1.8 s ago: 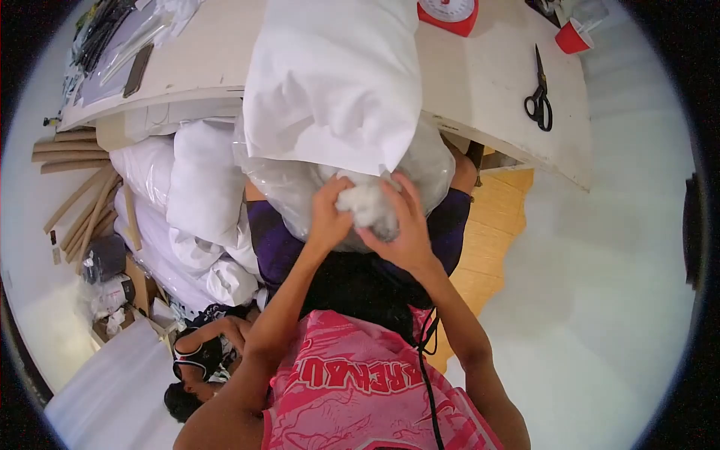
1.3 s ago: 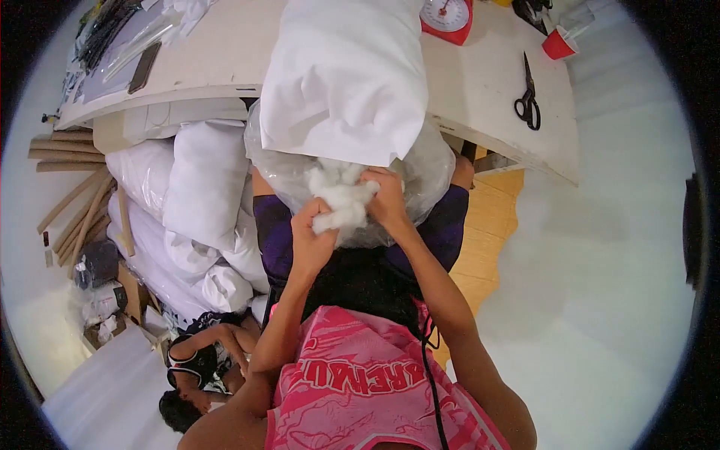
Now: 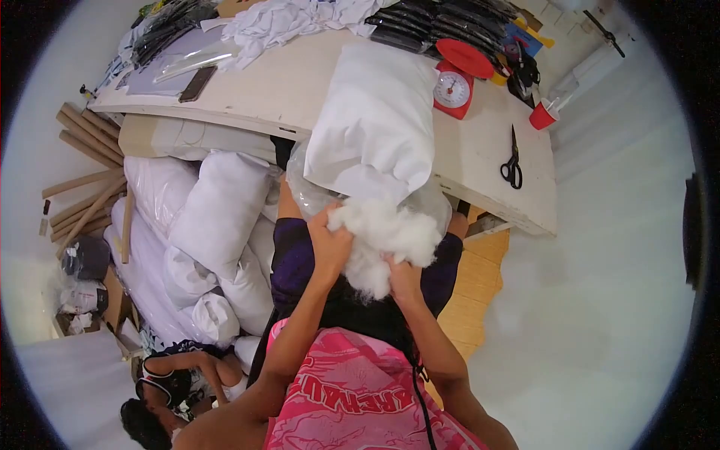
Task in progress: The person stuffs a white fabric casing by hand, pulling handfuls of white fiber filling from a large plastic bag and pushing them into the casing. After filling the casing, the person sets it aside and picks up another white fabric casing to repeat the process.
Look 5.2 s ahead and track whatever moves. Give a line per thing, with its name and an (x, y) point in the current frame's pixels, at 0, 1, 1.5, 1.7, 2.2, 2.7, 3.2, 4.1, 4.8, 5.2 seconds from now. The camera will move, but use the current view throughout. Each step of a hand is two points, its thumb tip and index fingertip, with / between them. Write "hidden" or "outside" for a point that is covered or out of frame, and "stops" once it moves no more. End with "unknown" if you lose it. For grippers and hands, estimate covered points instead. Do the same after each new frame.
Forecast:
handful of white fiber filling: (382, 238) (365, 235) (330, 201) (345, 203) (392, 241) (399, 241) (399, 228) (395, 244) (430, 232) (463, 241)
left hand: (350, 220)/(352, 217) (348, 229)/(340, 205) (309, 205)/(312, 187) (329, 206)/(331, 187) (381, 252)/(382, 236) (372, 268)/(371, 247) (377, 188)/(374, 189) (324, 191)/(354, 228) (435, 246)/(431, 214) (332, 215)/(322, 188)
right hand: (379, 251)/(385, 236) (400, 249)/(398, 229) (377, 248)/(401, 214) (371, 256)/(413, 214) (407, 220)/(406, 225) (456, 197)/(452, 194) (397, 238)/(407, 211) (385, 262)/(396, 243) (416, 252)/(463, 196) (475, 252)/(510, 210)

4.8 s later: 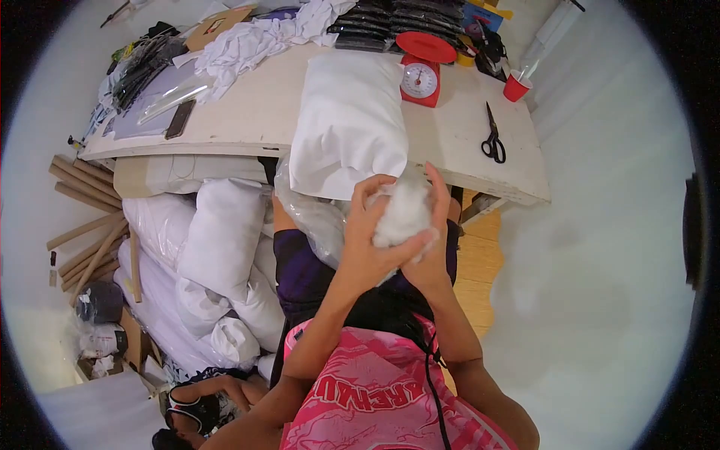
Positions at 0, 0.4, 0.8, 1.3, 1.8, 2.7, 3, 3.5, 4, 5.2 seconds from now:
handful of white fiber filling: (403, 214) (440, 218) (421, 238) (392, 227) (379, 228) (396, 244) (389, 226) (340, 233) (344, 238) (390, 229)
left hand: (410, 226)/(400, 198) (316, 217)/(303, 194) (401, 267)/(394, 235) (368, 260)/(357, 210) (306, 210)/(286, 195) (374, 258)/(365, 246) (348, 245)/(339, 216) (270, 227)/(291, 201) (309, 219)/(305, 206) (378, 237)/(368, 208)
right hand: (394, 235)/(427, 174) (453, 226)/(479, 179) (453, 219)/(466, 204) (484, 191)/(474, 170) (501, 209)/(492, 195) (505, 190)/(508, 204) (444, 207)/(451, 172) (405, 250)/(411, 245) (405, 268)/(416, 254) (401, 239)/(404, 216)

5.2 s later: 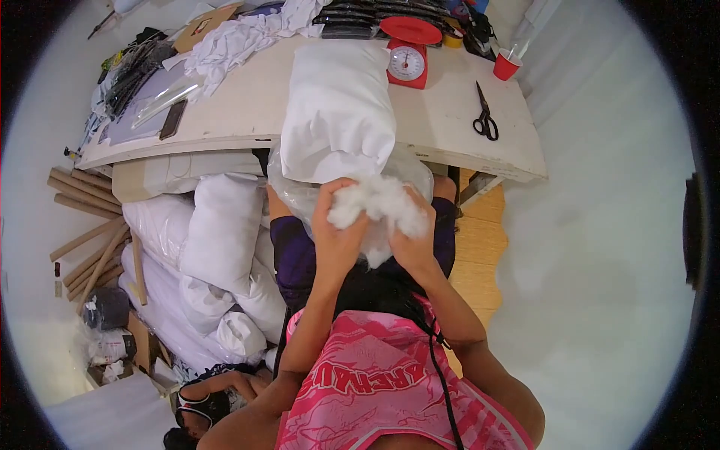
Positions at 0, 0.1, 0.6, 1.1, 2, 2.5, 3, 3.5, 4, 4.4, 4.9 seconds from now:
handful of white fiber filling: (378, 205) (376, 208) (376, 200) (357, 231) (375, 192) (310, 196) (344, 212) (340, 187) (333, 188) (314, 200) (336, 193)
left hand: (366, 213)/(354, 184) (354, 211)/(346, 187) (308, 196)/(304, 175) (315, 187)/(313, 162) (339, 196)/(322, 173) (301, 194)/(305, 180) (322, 221)/(320, 206) (328, 208)/(328, 192) (327, 193)/(316, 162) (310, 203)/(304, 182) (331, 198)/(330, 169)
right hand: (390, 214)/(392, 191) (392, 217)/(390, 195) (406, 209)/(404, 191) (370, 247)/(373, 223) (397, 180)/(408, 153) (334, 228)/(335, 162) (381, 177)/(377, 171) (342, 182)/(344, 153) (340, 205)/(328, 152) (346, 162)/(339, 151) (385, 140)/(372, 143)

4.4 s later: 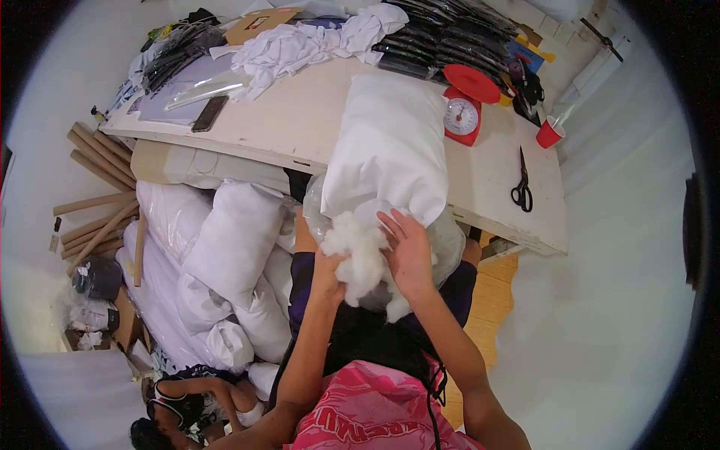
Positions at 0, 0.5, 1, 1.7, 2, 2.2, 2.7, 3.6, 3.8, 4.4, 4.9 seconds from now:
white fabric pillow casing: (388, 144) (392, 148) (401, 160) (437, 172) (481, 111) (495, 64) (499, 64) (504, 87) (497, 81) (382, 129) (395, 129)
handful of white fiber filling: (356, 252) (380, 250) hidden hidden hidden hidden hidden hidden hidden hidden hidden
left hand: (352, 255)/(348, 229) (374, 254)/(379, 223) (404, 179)/(405, 171) (340, 213)/(347, 204) (358, 140)/(401, 152) (362, 65)/(390, 68) (435, 47)/(431, 47) (410, 80)/(412, 82) (419, 88)/(426, 98) (356, 167)/(362, 166) (396, 282)/(406, 257)
right hand: (402, 224)/(392, 206) (444, 210)/(430, 209) (410, 239)/(400, 250) (521, 157)/(509, 145) (556, 17)/(533, 5) outside (569, 33)/(560, 43) (577, 87)/(568, 77) (566, 54)/(558, 49) (423, 112)/(424, 113) (462, 252)/(464, 244)

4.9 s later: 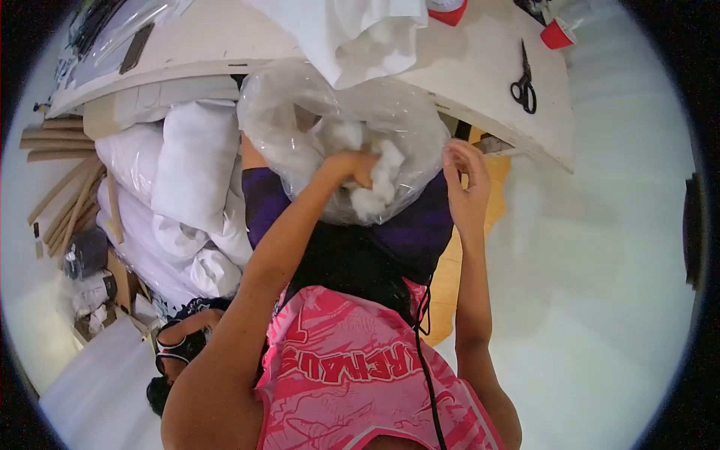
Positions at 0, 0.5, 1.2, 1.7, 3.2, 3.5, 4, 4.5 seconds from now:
handful of white fiber filling: (378, 182) (351, 163) (357, 156) (385, 177) (389, 217) (399, 216) (401, 156) (454, 180)
left hand: (367, 188)/(379, 157) (341, 176)/(349, 145) (339, 152)/(342, 127) (335, 190)/(341, 154) (360, 194)/(346, 202) (344, 201)/(329, 205) (365, 176)/(349, 130) (414, 225)/(409, 210)
right hand: (448, 158)/(450, 147) (357, 202)/(361, 167) (377, 192)/(398, 126) (445, 150)/(455, 156) (413, 207)/(422, 197) (466, 191)/(477, 184) (388, 200)/(423, 138) (484, 150)/(492, 153)

